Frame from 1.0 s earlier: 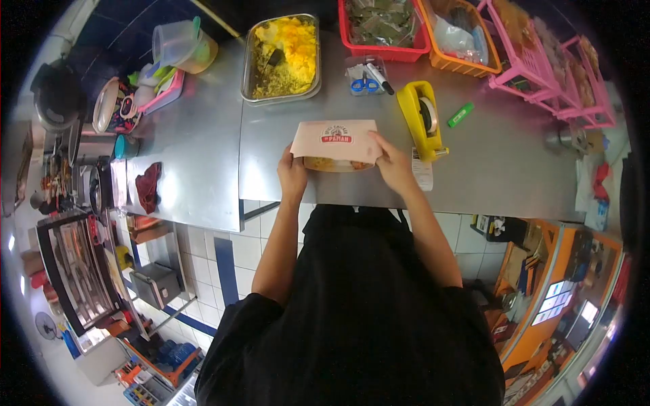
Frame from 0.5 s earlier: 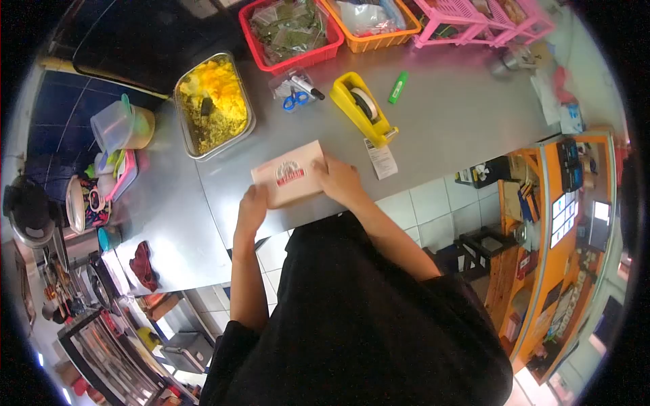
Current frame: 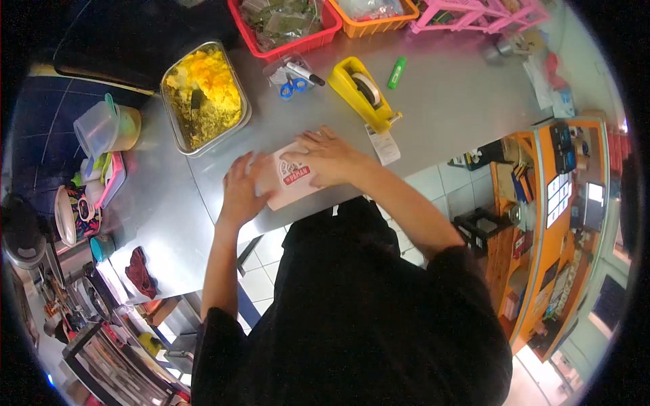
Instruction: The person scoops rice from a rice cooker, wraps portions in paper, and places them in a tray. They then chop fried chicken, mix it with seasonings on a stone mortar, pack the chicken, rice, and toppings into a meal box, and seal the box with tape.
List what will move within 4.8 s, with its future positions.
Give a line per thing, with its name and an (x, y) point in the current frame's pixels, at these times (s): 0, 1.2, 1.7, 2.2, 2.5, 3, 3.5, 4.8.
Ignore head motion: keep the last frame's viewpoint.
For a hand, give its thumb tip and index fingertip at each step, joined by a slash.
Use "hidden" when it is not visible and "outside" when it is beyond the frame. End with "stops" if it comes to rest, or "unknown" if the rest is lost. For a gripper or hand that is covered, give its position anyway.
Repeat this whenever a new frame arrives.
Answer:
paper meal box with red logo: (291, 173) (455, 152) (458, 113) (460, 111) (459, 109) (455, 110) (456, 122) (447, 127)
white printed order receipt: (384, 145) (384, 145) (384, 145) (384, 145) (384, 145) (384, 145) (382, 143) (446, 125)
left hand: (271, 195)/(260, 158) (440, 175)/(450, 145) (385, 105)/(378, 111) (401, 121)/(397, 118) (417, 133)/(407, 138) (451, 131)/(440, 133) (386, 145)/(369, 148) (395, 117)/(385, 125)
right hand: (314, 171)/(293, 144) (467, 168)/(452, 148) (462, 139)/(465, 109) (463, 134)/(466, 110) (463, 132)/(466, 110) (463, 136)/(466, 110) (458, 138)/(460, 117) (457, 138)/(459, 115)

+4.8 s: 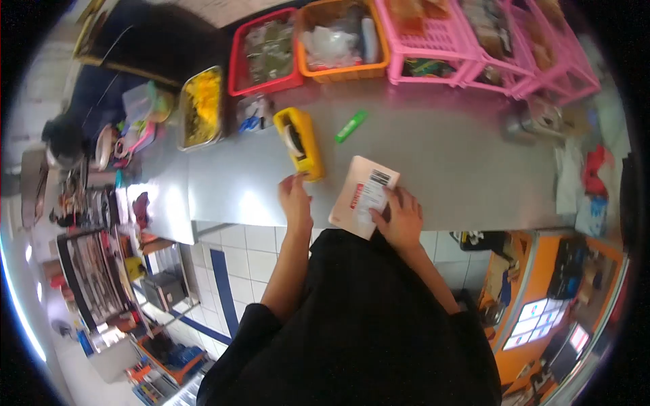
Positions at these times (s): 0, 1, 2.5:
left hand: (299, 173)/(296, 177) (373, 182)/(372, 173) (366, 218)/(353, 211)
right hand: (374, 212)/(387, 189) (374, 212)/(391, 172) (378, 207)/(377, 198)

